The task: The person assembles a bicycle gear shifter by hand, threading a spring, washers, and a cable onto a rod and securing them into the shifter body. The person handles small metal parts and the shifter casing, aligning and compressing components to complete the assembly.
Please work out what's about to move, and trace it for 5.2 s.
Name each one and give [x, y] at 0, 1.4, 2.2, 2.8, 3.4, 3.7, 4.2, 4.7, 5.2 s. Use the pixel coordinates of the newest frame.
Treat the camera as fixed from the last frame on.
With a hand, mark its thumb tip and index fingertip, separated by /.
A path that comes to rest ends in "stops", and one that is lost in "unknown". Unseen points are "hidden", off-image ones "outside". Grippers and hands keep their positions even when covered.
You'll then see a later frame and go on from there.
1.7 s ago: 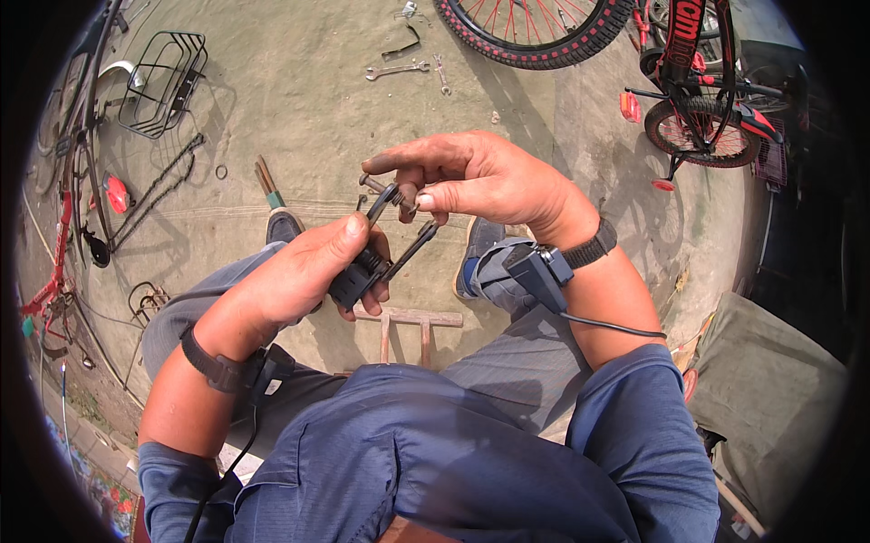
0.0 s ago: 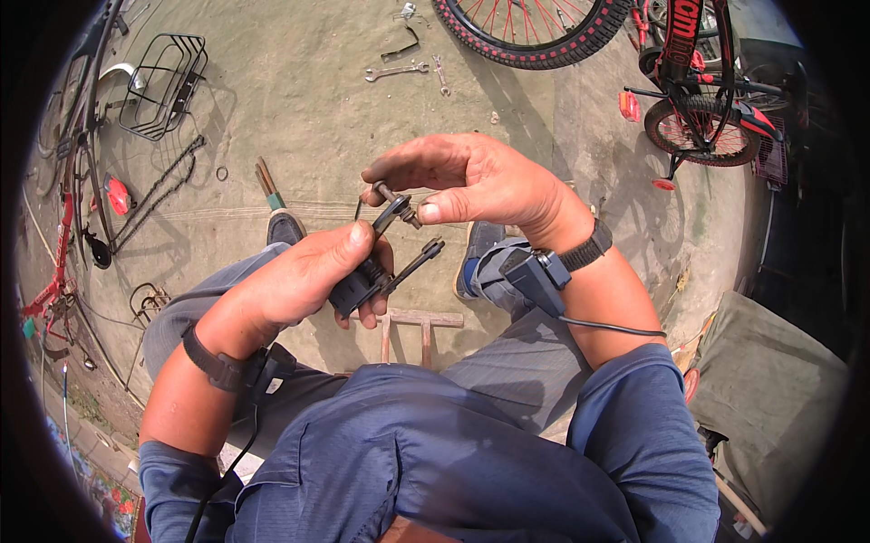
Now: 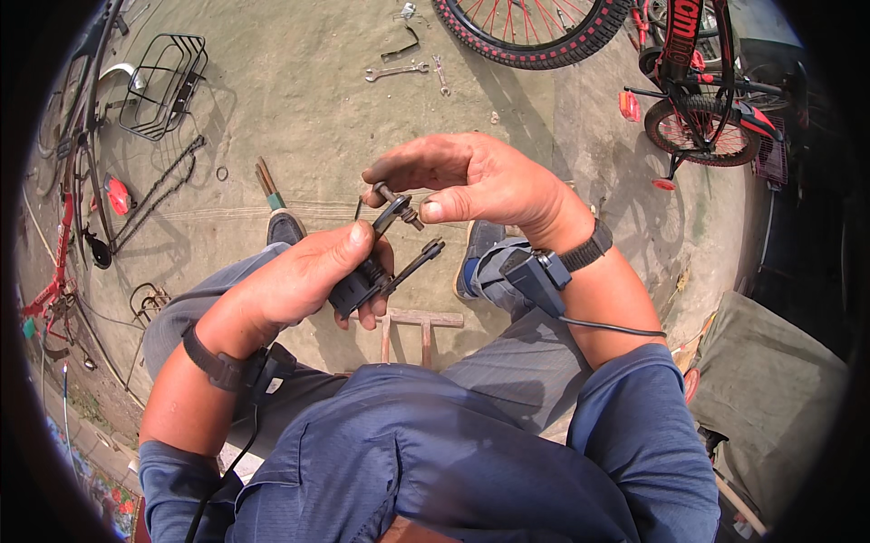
black folding bike multi-tool: [381, 258] [436, 232] [469, 208] [477, 204] [473, 204] [475, 205] [541, 183] [607, 171] [600, 161]
left hand: [364, 219]/[386, 278] [423, 229]/[429, 248] [469, 232]/[460, 199] [471, 225]/[470, 195] [460, 210]/[470, 165] [463, 209]/[468, 165] [420, 155]/[409, 128] [360, 170]/[350, 167] [355, 202]/[351, 199]
right hand: [422, 215]/[373, 174] [495, 219]/[469, 194] [530, 218]/[494, 202] [526, 214]/[500, 200] [511, 226]/[494, 210] [514, 223]/[493, 207] [574, 191]/[555, 178] [646, 186]/[631, 170] [652, 177]/[636, 164]

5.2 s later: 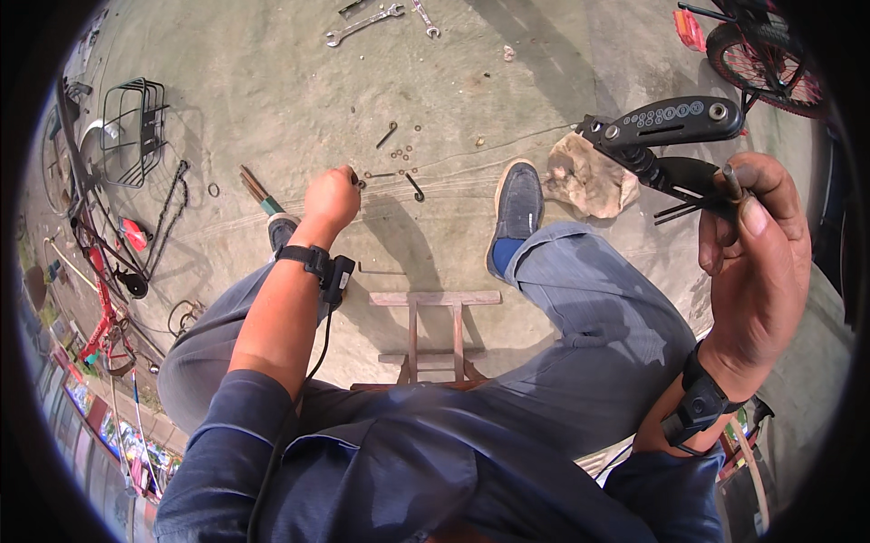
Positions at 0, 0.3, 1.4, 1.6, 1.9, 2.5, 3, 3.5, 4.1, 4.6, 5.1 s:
black folding bike multi-tool: [659, 149] [650, 121] [587, 59] [582, 53] [576, 53] [567, 75] [574, 108] [556, 108] [550, 104] [559, 103] [549, 106]
small metal washer: hidden hidden hidden hidden hidden [532, 91] [564, 106] [555, 117] [545, 113] [573, 117] [573, 137]
left hand: [355, 187]/[350, 184] [364, 196]/[365, 190] [383, 168]/[387, 163] [382, 169]/[385, 166] [382, 171]/[384, 167] [525, 103]/[509, 76] [547, 127]/[548, 94] [537, 134]/[538, 109] [536, 126]/[533, 103] [562, 134]/[563, 108] [572, 146]/[575, 123]
right hand: [751, 202]/[723, 159] [749, 171]/[716, 135] [662, 68]/[627, 82] [655, 62]/[620, 75] [649, 63]/[617, 77] [625, 91]/[590, 100] [630, 121]/[584, 120] [609, 126]/[568, 124] [597, 128]/[566, 129] [609, 137]/[580, 135] [601, 143]/[579, 142]

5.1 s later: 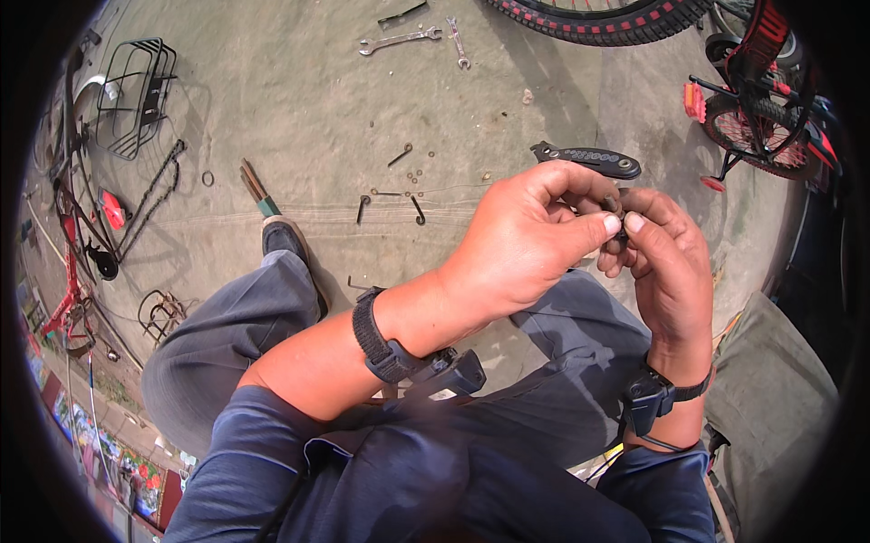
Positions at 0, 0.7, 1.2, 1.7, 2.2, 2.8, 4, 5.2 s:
black folding bike multi-tool: [598, 176] [609, 176] [636, 166] [647, 160] [651, 146] [637, 167] [604, 245] [575, 249]
small metal washer: hidden hidden hidden hidden hidden [387, 104] [590, 248] [580, 266]
left hand: [616, 217]/[617, 195] [497, 134]/[486, 116] [352, 209]/[351, 208] [349, 205]/[349, 202] [353, 202]/[353, 199] [386, 107]/[382, 98] [584, 265]/[574, 221] [585, 282]/[563, 270]
right hand: [634, 216]/[614, 210] [665, 200]/[643, 187] [698, 197]/[674, 178] [715, 196]/[689, 174] [721, 184]/[693, 159] [700, 195]/[673, 175] [639, 268]/[600, 253] [615, 280]/[580, 257]

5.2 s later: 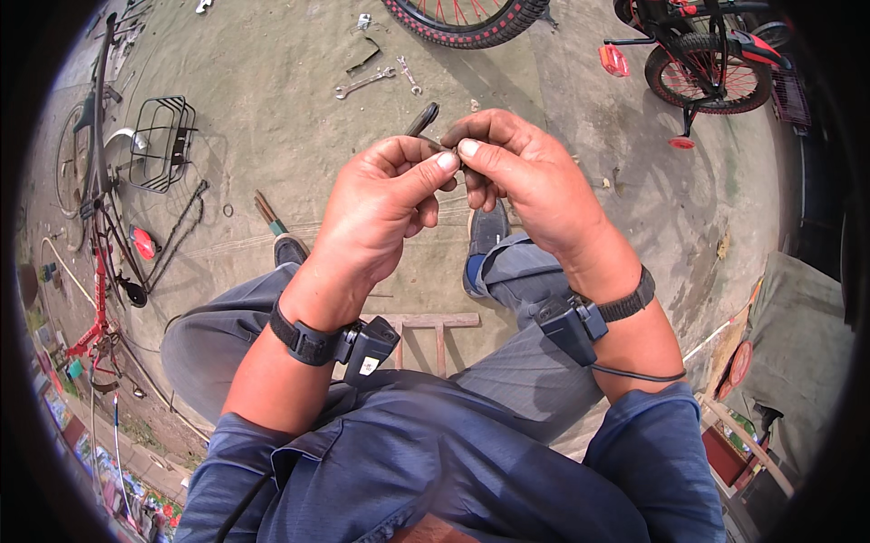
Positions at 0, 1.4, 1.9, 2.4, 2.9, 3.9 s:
black folding bike multi-tool: [435, 136] [528, 104] [532, 85] [530, 78] [507, 78] [475, 95]
thin hex key with looped end: [372, 205] [372, 205] [374, 212] [372, 208] [383, 156] [283, 155]
left hand: [452, 156]/[445, 162] [353, 207]/[347, 205] [358, 216]/[355, 211] [360, 217]/[359, 213] [371, 167]/[375, 165] [272, 159]/[276, 147]
right hand: [466, 143]/[448, 146] [594, 94]/[567, 91] [596, 68]/[573, 74] [590, 60]/[568, 66] [560, 65]/[539, 71] [553, 83]/[520, 80]

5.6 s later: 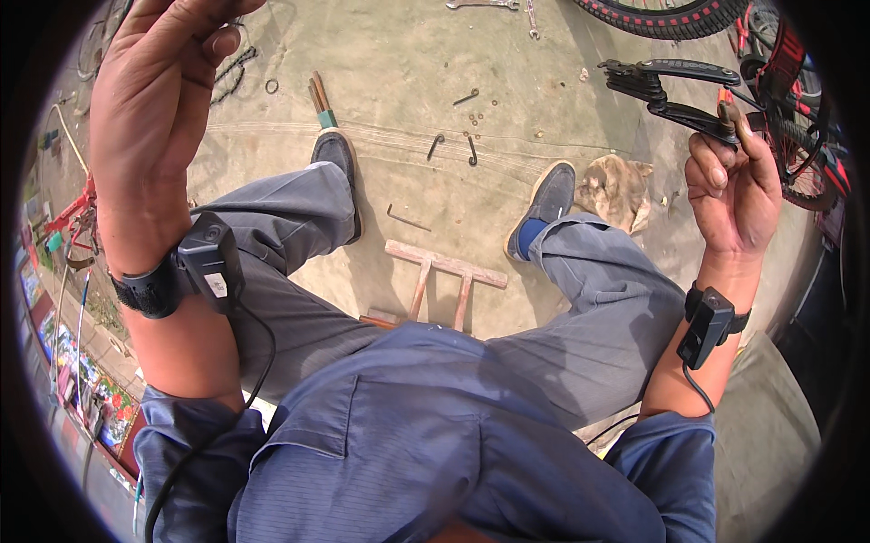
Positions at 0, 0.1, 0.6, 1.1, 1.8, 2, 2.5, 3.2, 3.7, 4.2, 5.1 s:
black folding bike multi-tool: [670, 95] [669, 94] [619, 88] [571, 102] [567, 108] [569, 107] [571, 111] [571, 113] [570, 107] [570, 109] [576, 111]
thin hex key with looped end: [237, 22] [228, 22] [494, 60] [557, 121] [562, 133] [560, 133] [558, 121] [565, 116] [562, 109] [545, 95] [564, 122]
left hand: outside outside [469, 96]/[471, 76] [531, 155]/[535, 133] [528, 154]/[541, 137] [525, 148]/[538, 133] [518, 136]/[529, 118] [527, 131]/[538, 115] [534, 124]/[534, 112] [527, 113]/[527, 102] [528, 135]/[540, 124]
right hand: [751, 132]/[726, 107] [749, 133]/[721, 104] [681, 117]/[654, 100] [627, 123]/[598, 116] [618, 124]/[586, 115] [620, 124]/[590, 115] [622, 122]/[593, 112] [628, 118]/[602, 117] [621, 119]/[597, 115] [621, 120]/[595, 115] [622, 128]/[589, 109]

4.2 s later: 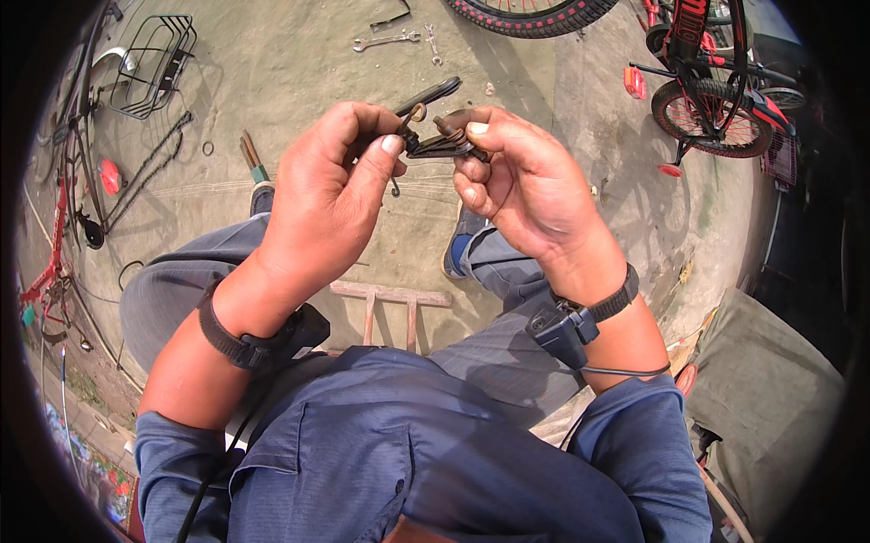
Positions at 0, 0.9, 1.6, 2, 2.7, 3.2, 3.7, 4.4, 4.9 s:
black folding bike multi-tool: [432, 126] [433, 127] [460, 116] [447, 129] [442, 130] [432, 130] [431, 133] [435, 136] [489, 115]
thin hex key with looped end: [408, 121] [433, 139] [420, 143] [448, 146] [448, 156] [449, 161] [445, 164] [439, 162] [499, 149]
left hand: [394, 141]/[394, 130] [404, 159]/[411, 147] [415, 158]/[423, 130] [442, 163]/[447, 142] [435, 181]/[421, 184] [448, 186]/[440, 203] [443, 190]/[433, 206] [426, 189]/[413, 182] [347, 88]/[343, 103]
right hand: [480, 123]/[457, 125] [476, 130]/[447, 122] [524, 115]/[493, 108] [499, 125]/[470, 124] [490, 126]/[464, 128] [485, 125]/[463, 128] [482, 128]/[458, 136] [478, 132]/[458, 134] [562, 116]/[531, 107]

